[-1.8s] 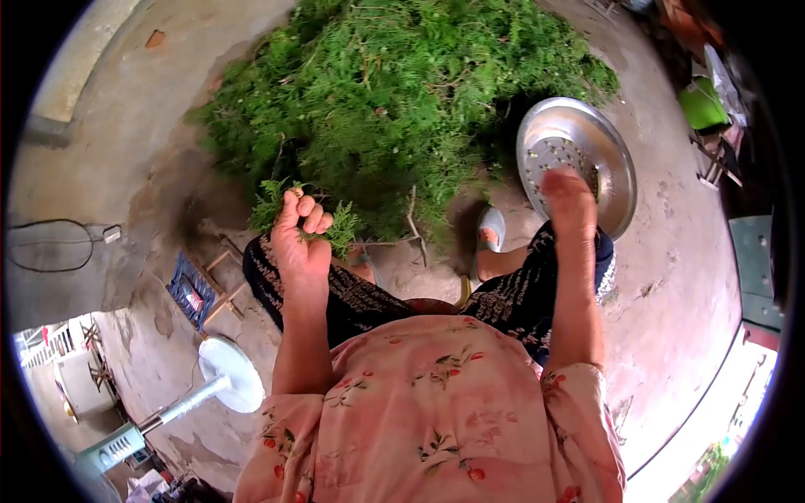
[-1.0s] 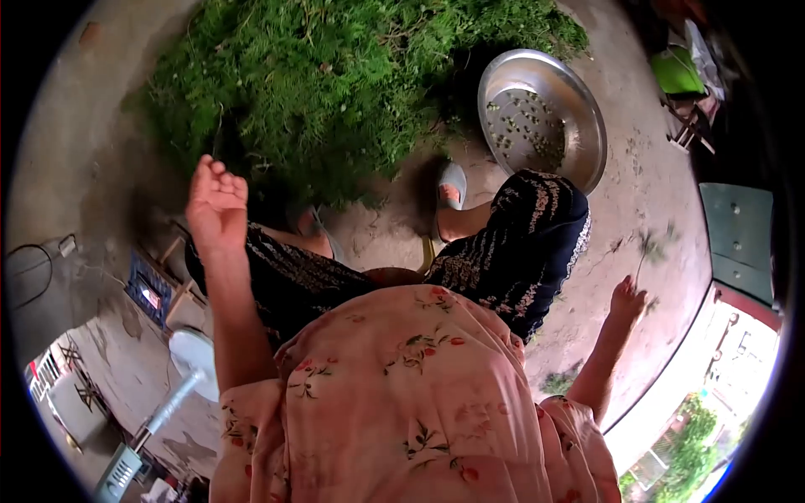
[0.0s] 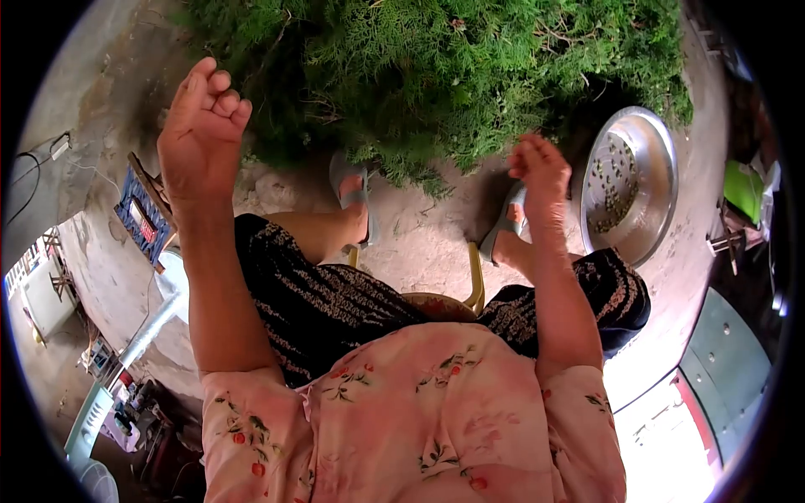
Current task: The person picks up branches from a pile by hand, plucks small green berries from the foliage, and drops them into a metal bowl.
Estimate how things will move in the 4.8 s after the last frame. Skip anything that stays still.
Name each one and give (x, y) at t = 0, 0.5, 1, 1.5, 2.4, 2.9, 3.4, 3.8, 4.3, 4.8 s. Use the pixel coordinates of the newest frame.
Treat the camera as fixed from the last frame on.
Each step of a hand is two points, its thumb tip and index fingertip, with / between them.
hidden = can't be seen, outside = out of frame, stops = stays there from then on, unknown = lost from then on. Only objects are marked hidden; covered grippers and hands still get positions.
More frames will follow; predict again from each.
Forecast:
green cypress branch: hidden hidden (416, 136) (471, 116) (385, 249) (399, 291) (369, 283) (371, 307) (375, 339) (376, 388)
left hand: (194, 82)/(210, 64) (204, 73)/(221, 48) (163, 95)/(171, 80) (157, 217)/(163, 195) (130, 186)/(230, 137) (374, 283)/(351, 241) (343, 268)/(351, 251) (360, 297)/(364, 277) (361, 313)/(368, 306) (345, 382)/(368, 368)
right hand: (524, 146)/(520, 138) (412, 133)/(420, 113) (446, 106)/(447, 108) (552, 102)/(541, 91) (545, 277)/(538, 287) (531, 322)/(504, 328) (503, 261)/(488, 257) (430, 300)/(418, 270) (462, 299)/(433, 274) (433, 260)/(393, 294)

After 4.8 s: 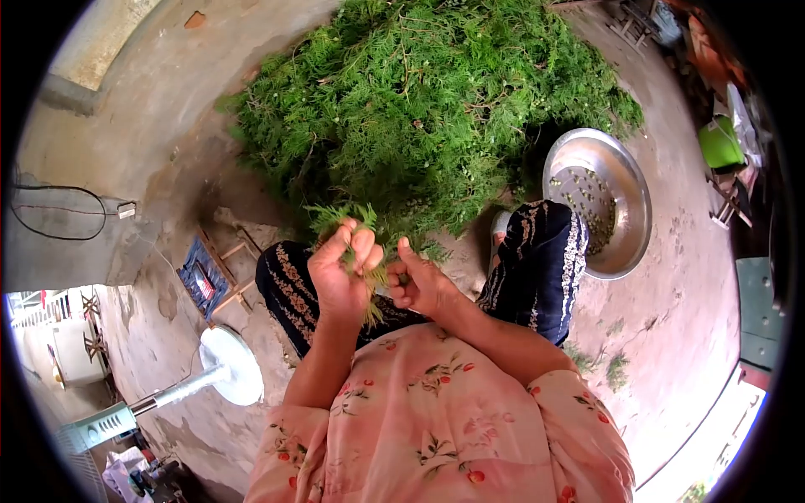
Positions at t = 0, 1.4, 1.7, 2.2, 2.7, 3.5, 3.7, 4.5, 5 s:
green cypress branch: (356, 245) (383, 239) (381, 240) (394, 246) (399, 252) (401, 249) (402, 250) (404, 245) (400, 253)
left hand: (340, 231)/(351, 229) (384, 227)/(381, 214) (393, 238)/(385, 217) (397, 248)/(390, 223) (405, 250)/(399, 225) (409, 253)/(402, 209) (399, 253)/(399, 208) (392, 245)/(394, 221) (392, 229)/(404, 226)
right hand: (405, 239)/(388, 271) (408, 226)/(407, 210) (400, 233)/(394, 223) (433, 212)/(422, 211) (421, 233)/(411, 225) (406, 237)/(399, 230) (410, 235)/(402, 227) (427, 218)/(427, 208) (409, 218)/(405, 205)

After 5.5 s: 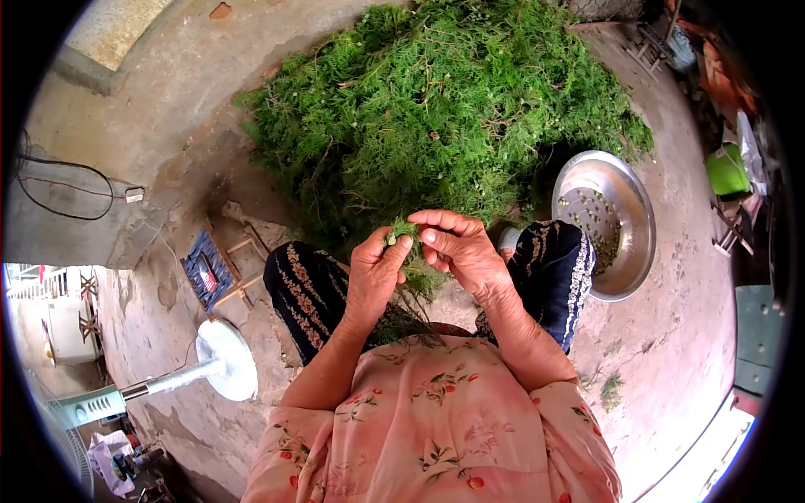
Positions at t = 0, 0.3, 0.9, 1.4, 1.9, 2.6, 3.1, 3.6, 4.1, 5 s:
green cypress branch: (413, 264) (411, 272) (422, 265) (423, 281) (424, 266) (437, 275) (371, 232) (354, 201) (379, 165) (377, 213)
handful of small green berries: hidden hidden (448, 247) (450, 243) (451, 239) (569, 255) (607, 261) hidden hidden hidden
left hand: (409, 239)/(413, 239) (411, 244)/(415, 245) (426, 251)/(420, 254) (427, 248)/(421, 246) (430, 252)/(421, 254) (434, 238)/(434, 241) (284, 132)/(317, 143) (230, 121)/(250, 93) (258, 62)/(304, 46) (305, 190)/(309, 178)
right hand: (424, 234)/(415, 220) (423, 238)/(412, 227) (459, 230)/(447, 218) (436, 243)/(429, 231) (453, 221)/(441, 224) (464, 231)/(459, 228) (620, 250)/(613, 246) (628, 253)/(624, 249) (429, 262)/(433, 224) (472, 233)/(454, 247)

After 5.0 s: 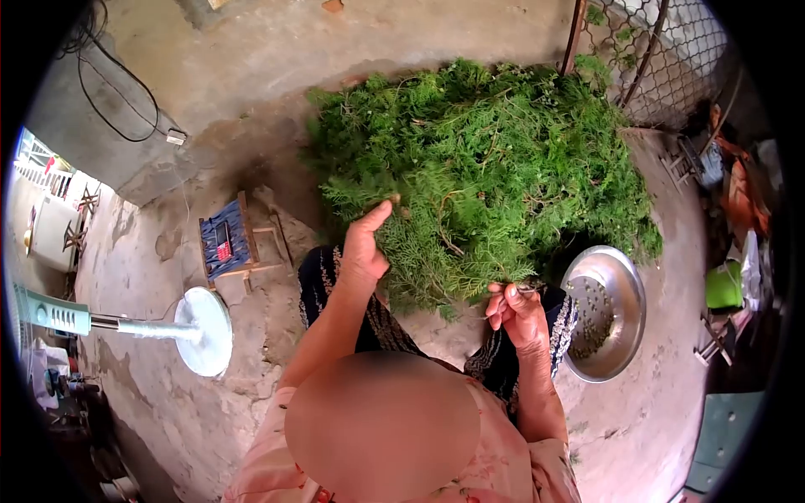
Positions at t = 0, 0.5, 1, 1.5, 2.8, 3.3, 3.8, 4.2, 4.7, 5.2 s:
green cypress branch: (443, 245) (574, 267) hidden hidden hidden hidden hidden hidden hidden hidden
green cypress branch: hidden hidden hidden hidden (498, 148) (459, 222) (473, 254) (485, 312) (483, 276) (486, 279)
left hand: (387, 203)/(393, 195) (391, 193)/(396, 185) (395, 174)/(397, 168) (351, 153)/(354, 153) (453, 173)/(469, 190) (440, 190)/(444, 192) (463, 245)/(468, 232) (481, 274)/(487, 280) (477, 284)/(483, 270) (479, 287)/(477, 283)
right hand: (513, 284)/(492, 293) (637, 313)/(627, 305) (600, 494)/(602, 489) (603, 261)/(603, 255) (520, 152)/(508, 143) (454, 323)/(451, 311) (498, 258)/(504, 232) (507, 271)/(503, 264) (522, 286)/(524, 281) (488, 286)/(494, 270)

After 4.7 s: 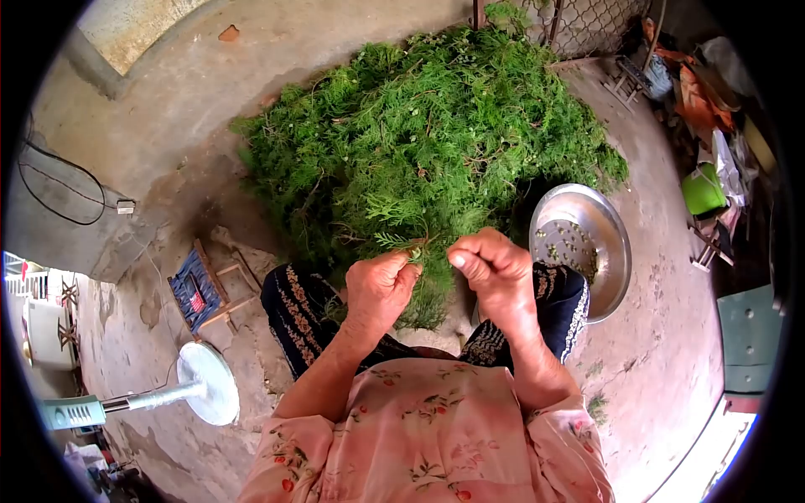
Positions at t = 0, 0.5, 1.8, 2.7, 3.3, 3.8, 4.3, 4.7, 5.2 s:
green cypress branch: (418, 258) (420, 260) (410, 249) (400, 262) (389, 247) (396, 249) (387, 248) (405, 255) (425, 248)
left hand: (415, 268)/(416, 252) (419, 270)/(415, 267) (395, 234)/(400, 241) (383, 244)/(387, 242) (401, 253)/(398, 242) (410, 268)/(410, 264) (365, 241)/(372, 239) (373, 248)/(380, 242) (364, 260)/(375, 275)
right hand: (453, 259)/(454, 253) (420, 268)/(423, 250) (459, 262)/(461, 237) (510, 231)/(498, 237) (428, 262)/(429, 255) (435, 249)/(435, 246) (583, 247)/(582, 244) (500, 243)/(478, 258) (463, 249)/(464, 249)

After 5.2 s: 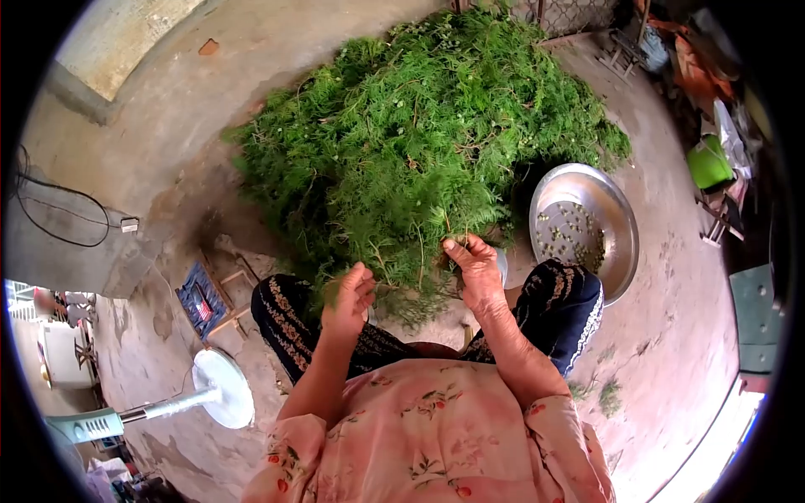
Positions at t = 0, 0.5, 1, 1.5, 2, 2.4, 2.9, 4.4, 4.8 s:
green cypress branch: (409, 245) (403, 239) (394, 238) (393, 242) (392, 249) (394, 247) (372, 243) hidden hidden
left hand: (351, 261)/(365, 275) (416, 258)/(414, 250) (403, 251)/(408, 246) (412, 263)/(413, 253) (415, 264)/(412, 273) (413, 267)/(404, 275) (331, 228)/(344, 231) (256, 189)/(259, 189) (260, 184)/(266, 181)
right hand: (447, 243)/(449, 244) (419, 260)/(417, 256) (401, 281)/(401, 281) (418, 242)/(422, 227) (451, 226)/(440, 231) (408, 264)/(413, 258) (567, 235)/(575, 229) (647, 309)/(651, 303) (458, 195)/(459, 188)

